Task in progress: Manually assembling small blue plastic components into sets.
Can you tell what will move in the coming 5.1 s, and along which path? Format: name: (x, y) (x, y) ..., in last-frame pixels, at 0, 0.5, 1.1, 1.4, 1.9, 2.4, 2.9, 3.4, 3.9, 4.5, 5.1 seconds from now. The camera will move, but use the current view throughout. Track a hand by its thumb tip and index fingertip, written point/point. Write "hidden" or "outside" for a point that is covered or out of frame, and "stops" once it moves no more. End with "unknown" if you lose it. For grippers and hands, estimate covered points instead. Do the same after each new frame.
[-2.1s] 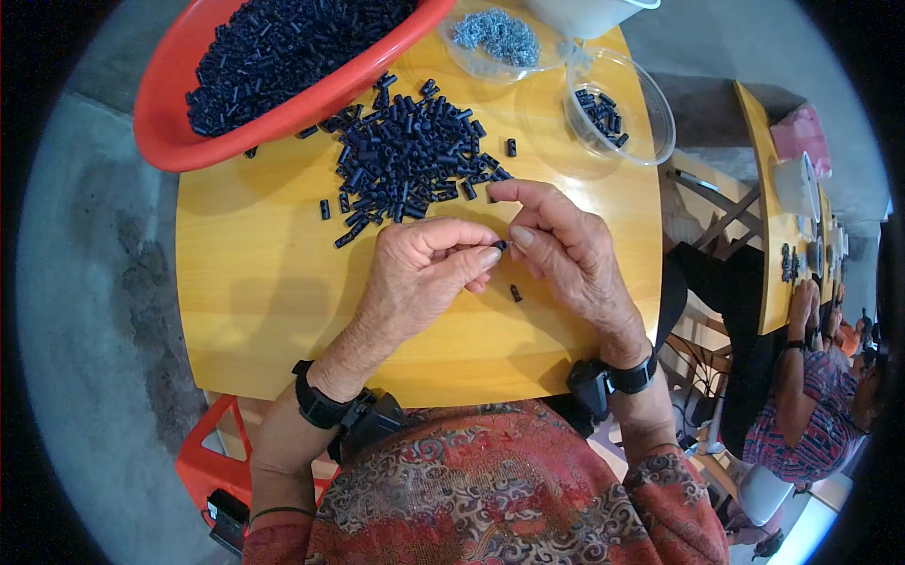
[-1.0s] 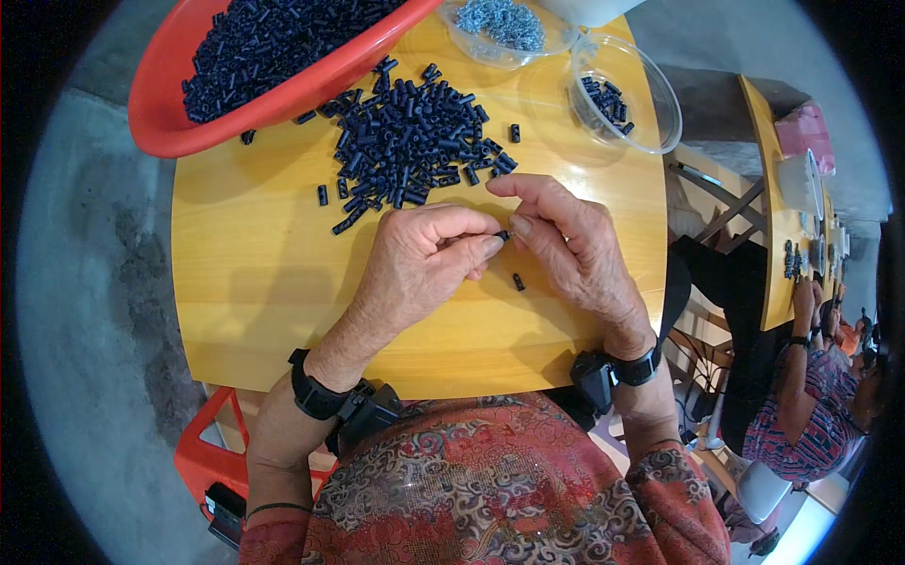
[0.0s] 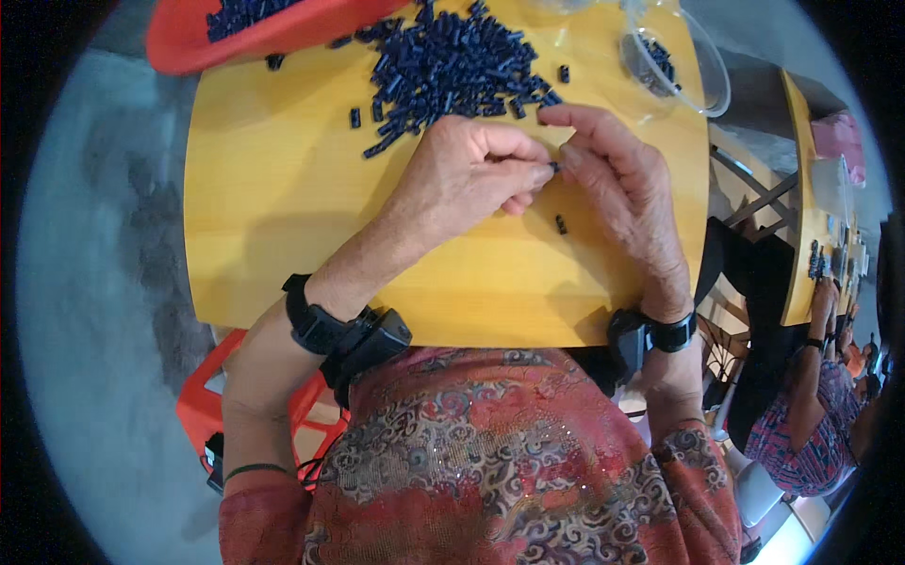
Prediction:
dark blue plastic barrel housing: (553, 168) (540, 178) (537, 185) (534, 174) (530, 156) (525, 158) (525, 144) (508, 152) stops
dark blue plastic plunger insert: (560, 225) (560, 225) (560, 225) (560, 225) (560, 225) (560, 225) (557, 230) (552, 171) (544, 116) (526, 131) (526, 131)
left hand: (545, 170)/(544, 173) (534, 182)/(534, 181) (530, 188)/(531, 187) (528, 184)/(530, 186) (521, 158)/(524, 161) (520, 156)/(524, 164) (516, 149)/(523, 148) (497, 155)/(504, 154) stops
right hand: (572, 152)/(555, 121) (560, 159)/(547, 124) (549, 173)/(534, 132) (547, 172)/(548, 136) (561, 163)/(557, 145) (561, 184)/(552, 166) (558, 241)/(574, 220) (555, 181)/(572, 175) (543, 136)/(551, 116) (553, 131)/(552, 115) (550, 146)/(549, 120)

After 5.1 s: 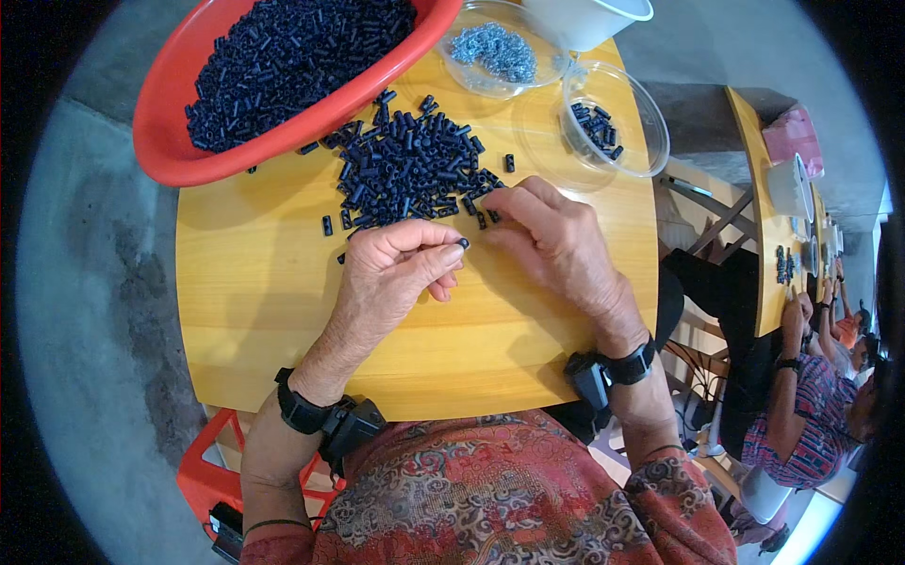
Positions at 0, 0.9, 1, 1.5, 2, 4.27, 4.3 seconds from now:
dark blue plastic plunger insert: (481, 220) (483, 233) (479, 237) (475, 243) hidden (466, 242) (465, 242)
right hand: (504, 232)/(501, 208) (493, 235)/(483, 219) (490, 239)/(480, 223) (489, 243)/(481, 230) (483, 246)/(477, 237) (470, 268)/(479, 236) (469, 268)/(479, 236)

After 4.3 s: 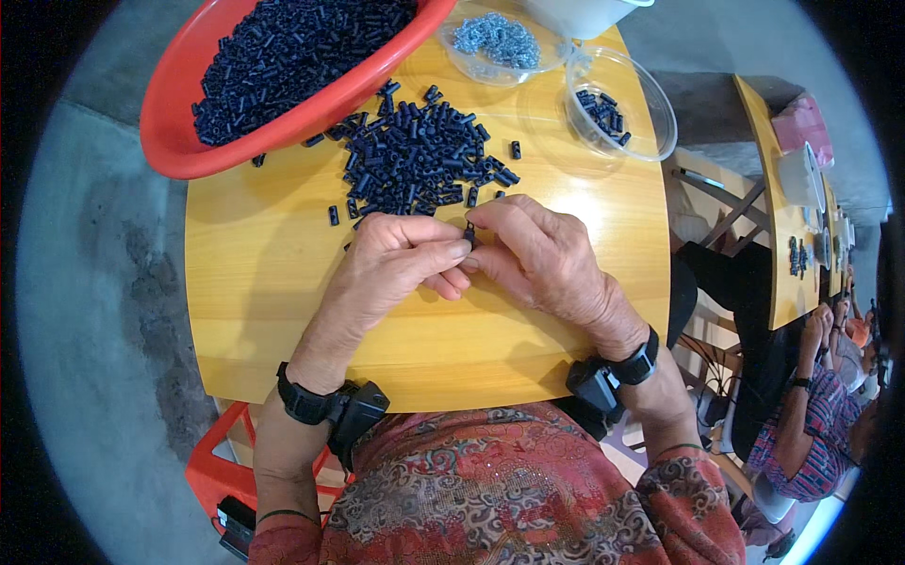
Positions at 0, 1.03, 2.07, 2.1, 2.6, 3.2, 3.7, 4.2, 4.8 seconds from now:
dark blue plastic barrel housing: (470, 243) (472, 269) (469, 270) (469, 270) (468, 265) (467, 260) (468, 250) (469, 247) (464, 235)
left hand: (461, 243)/(469, 253) (466, 268)/(469, 276) (460, 268)/(464, 276) (460, 269)/(464, 277) (455, 285)/(464, 291) (459, 261)/(463, 264) (462, 260)/(469, 264) (463, 255)/(468, 257) (461, 247)/(464, 232)
right hand: (475, 256)/(483, 224) (468, 280)/(501, 267) (469, 285)/(494, 272) (470, 286)/(495, 274) (459, 304)/(488, 296) (469, 277)/(490, 267) (467, 281)/(484, 253) (494, 262)/(480, 238) (498, 264)/(477, 217)

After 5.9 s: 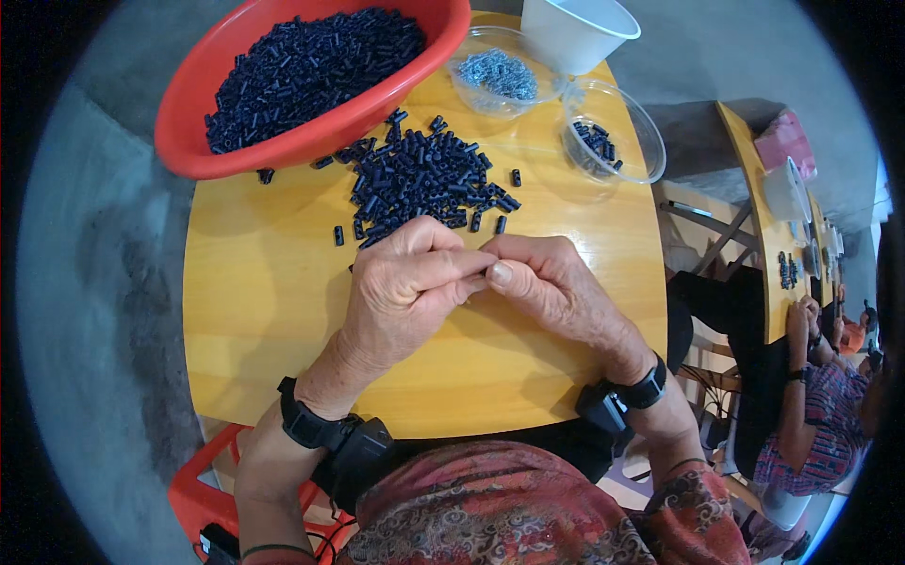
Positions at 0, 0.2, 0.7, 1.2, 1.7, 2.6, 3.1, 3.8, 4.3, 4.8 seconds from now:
dark blue plastic barrel housing: hidden hidden hidden (493, 281) (486, 275) hidden hidden (476, 270) (477, 282) (476, 303)
dark blue plastic plunger insert: hidden hidden hidden hidden hidden hidden hidden (480, 266) (482, 275) (481, 292)
left hand: (480, 282)/(485, 259) (484, 286)/(489, 263) (483, 282)/(491, 254) (474, 291)/(493, 268) (479, 284)/(491, 257) (476, 298)/(486, 280) (469, 305)/(478, 288) (467, 284)/(470, 267) (468, 299)/(469, 292) (475, 299)/(468, 307)
right hand: (493, 267)/(489, 279) (491, 272)/(495, 305) (493, 256)/(489, 299) (505, 265)/(488, 310) (500, 262)/(470, 295) (483, 280)/(487, 322) (478, 283)/(479, 325) (501, 248)/(469, 310) (504, 239)/(496, 260) (487, 271)/(482, 284)

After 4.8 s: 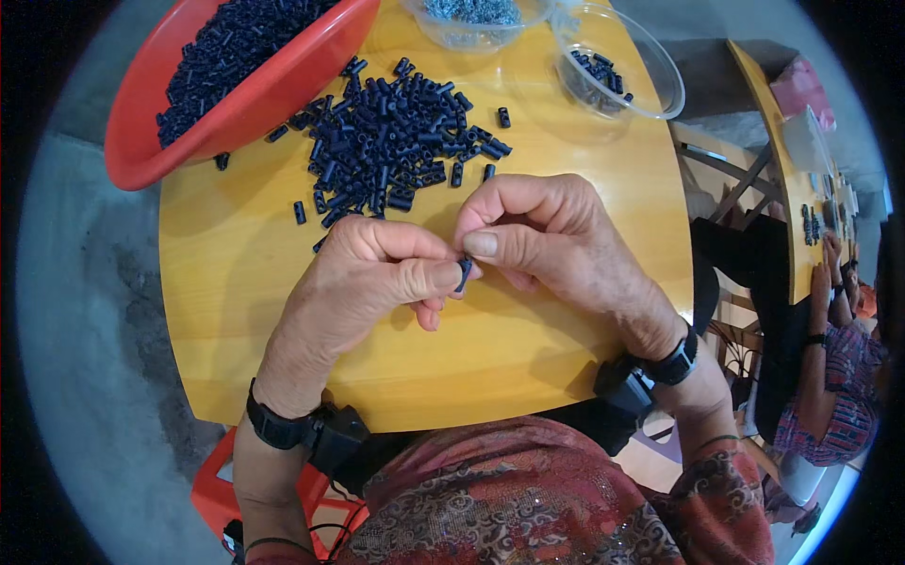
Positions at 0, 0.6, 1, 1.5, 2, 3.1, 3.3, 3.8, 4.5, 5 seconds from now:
left hand: (459, 272)/(455, 280) (452, 275)/(459, 268) (454, 276)/(457, 259) (446, 269)/(447, 255) (454, 271)/(450, 260) (459, 274)/(461, 264) (460, 282)/(460, 265) (454, 276)/(445, 256) (462, 293)/(442, 251) (453, 283)/(447, 256)
right hand: (470, 237)/(466, 253) (468, 234)/(465, 240) (471, 253)/(467, 248) (466, 262)/(476, 255) (466, 263)/(474, 257) (381, 145)/(361, 156) (370, 164)/(358, 175) (334, 225)/(348, 199) (325, 294)/(334, 200) (330, 223)/(341, 179)

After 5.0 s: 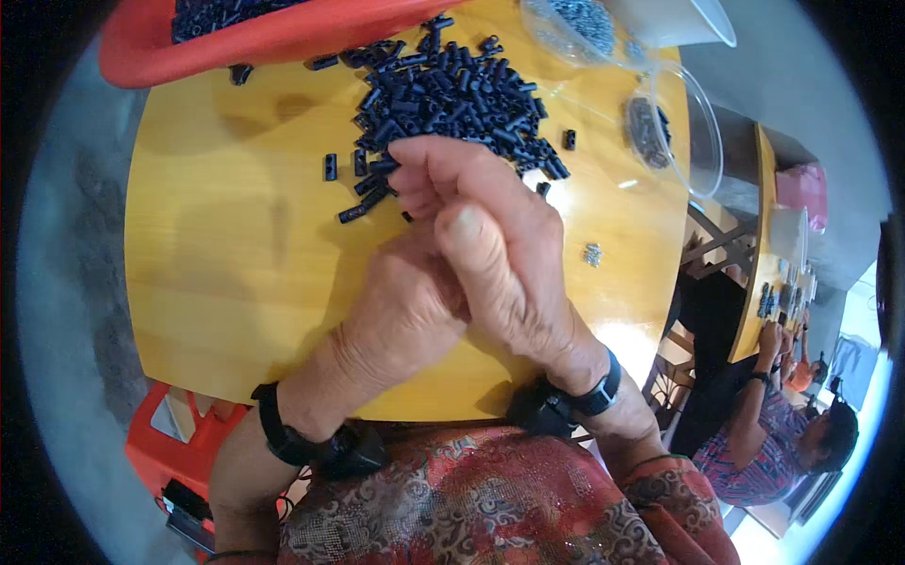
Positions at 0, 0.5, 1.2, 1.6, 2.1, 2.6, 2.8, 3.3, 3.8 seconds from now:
dark blue plastic barrel housing: hidden (485, 318) (483, 370) (474, 363) (471, 361) (470, 369) (472, 378) (488, 374) (489, 357)
dark blue plastic plunger insert: hidden (489, 309) (489, 355) (480, 351) (481, 351) (485, 369) (488, 383) (500, 386) (499, 372)
left hand: (490, 288)/(496, 263) (490, 332)/(475, 335) (475, 384)/(477, 369) (474, 387)/(475, 369) (462, 376)/(465, 363) (458, 374)/(462, 362) (460, 378)/(465, 368) (467, 363)/(483, 374) (480, 357)/(492, 367)
right hand: (449, 223)/(414, 146) (575, 246)/(529, 233) (497, 347)/(489, 342) (491, 348)/(484, 338) (498, 354)/(487, 347) (499, 372)/(488, 358) (492, 389)/(483, 368) (503, 397)/(471, 349) (502, 392)/(482, 335)

